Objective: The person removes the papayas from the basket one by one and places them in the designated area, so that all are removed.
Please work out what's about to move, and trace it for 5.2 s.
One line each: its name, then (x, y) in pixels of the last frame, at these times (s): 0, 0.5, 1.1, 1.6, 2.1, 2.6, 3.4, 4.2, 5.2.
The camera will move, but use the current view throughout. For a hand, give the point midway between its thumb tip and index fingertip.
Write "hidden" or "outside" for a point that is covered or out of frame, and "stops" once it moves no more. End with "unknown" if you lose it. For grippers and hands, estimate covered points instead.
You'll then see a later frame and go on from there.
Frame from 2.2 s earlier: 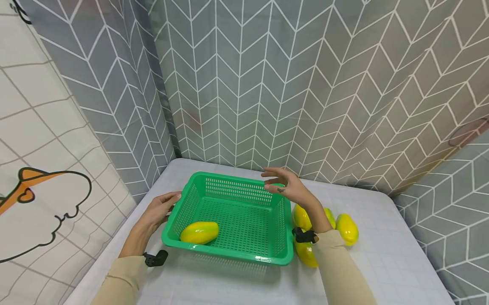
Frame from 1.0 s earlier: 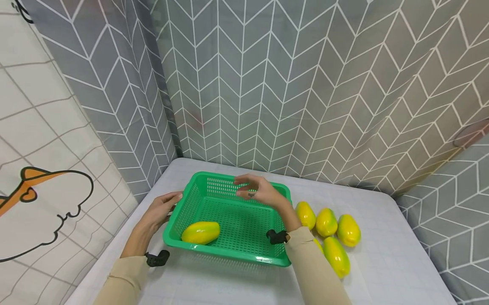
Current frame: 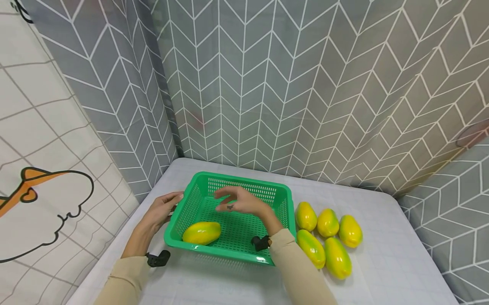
yellow-green papaya: (202, 233) (202, 233) (202, 233) (202, 233) (202, 234) (202, 233) (210, 224) (222, 214) (244, 200)
right hand: (213, 204) (205, 214) (199, 221) (194, 226) (193, 232) (194, 233) (203, 221) (217, 209) (241, 194)

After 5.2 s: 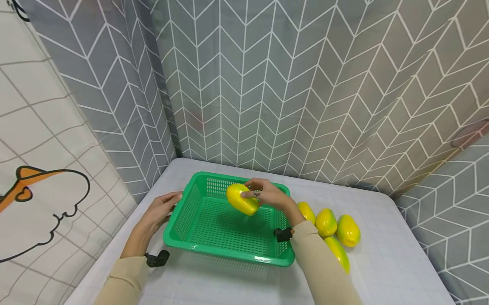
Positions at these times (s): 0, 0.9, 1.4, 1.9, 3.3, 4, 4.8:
yellow-green papaya: (243, 199) (269, 186) (284, 185) (300, 188) (341, 212) (356, 230) (366, 248)
right hand: (240, 192) (271, 179) (287, 178) (306, 182) (353, 206) (371, 225) (379, 243)

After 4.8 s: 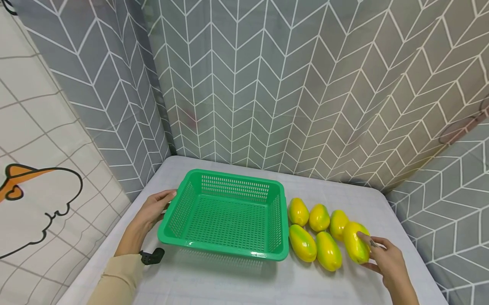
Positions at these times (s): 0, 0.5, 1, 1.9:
yellow-green papaya: (357, 242) (358, 253) (354, 259) (352, 261)
right hand: (370, 238) (371, 249) (366, 256) (362, 257)

